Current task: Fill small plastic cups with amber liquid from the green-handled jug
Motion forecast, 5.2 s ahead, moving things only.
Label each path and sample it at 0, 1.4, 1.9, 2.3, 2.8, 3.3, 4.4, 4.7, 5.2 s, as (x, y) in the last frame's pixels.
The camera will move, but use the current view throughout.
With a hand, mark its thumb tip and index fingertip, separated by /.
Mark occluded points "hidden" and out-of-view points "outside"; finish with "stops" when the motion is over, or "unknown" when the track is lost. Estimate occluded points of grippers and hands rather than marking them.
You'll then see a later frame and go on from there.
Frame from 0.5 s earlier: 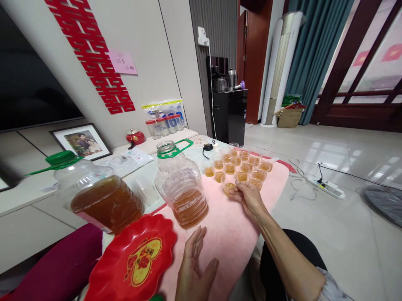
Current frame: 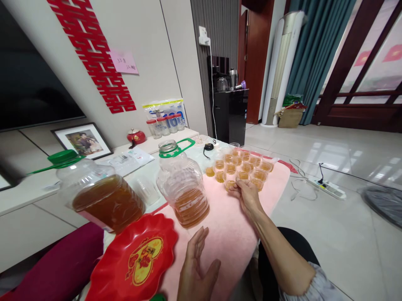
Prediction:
left hand: (213, 255)/(200, 232) (213, 256)/(204, 232) (174, 239)/(177, 216) (160, 189)/(157, 177) (166, 176)/(162, 174) unknown
right hand: (236, 176)/(233, 179) (239, 180)/(235, 185) (221, 191)/(225, 195) (217, 191)/(220, 198) (215, 193)/(217, 206) unknown

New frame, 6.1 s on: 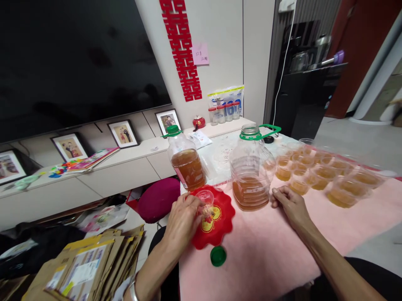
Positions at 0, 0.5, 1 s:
left hand: (200, 213)/(204, 209) (261, 215)/(230, 183) (266, 198)/(229, 178)
right hand: (271, 188)/(273, 198) (274, 188)/(273, 192) (266, 195)/(266, 170)

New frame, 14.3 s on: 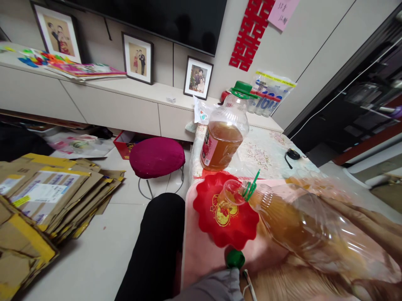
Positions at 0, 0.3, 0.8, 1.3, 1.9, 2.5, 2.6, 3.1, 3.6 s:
open clear jug with green handle: hidden hidden hidden (338, 197) (322, 196) (331, 200) (321, 198) (326, 202) (326, 202)

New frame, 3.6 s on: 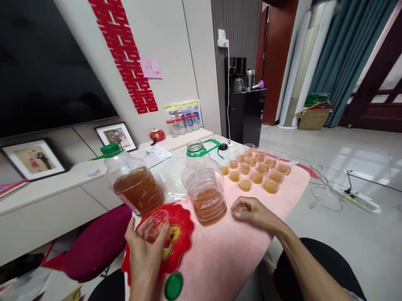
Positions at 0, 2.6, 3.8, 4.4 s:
small clear plastic cup: (157, 227) hidden (261, 193) (259, 196)
left hand: (167, 222)/(131, 216) (227, 249)/(212, 228) (229, 248)/(216, 228) (227, 250)/(216, 228)

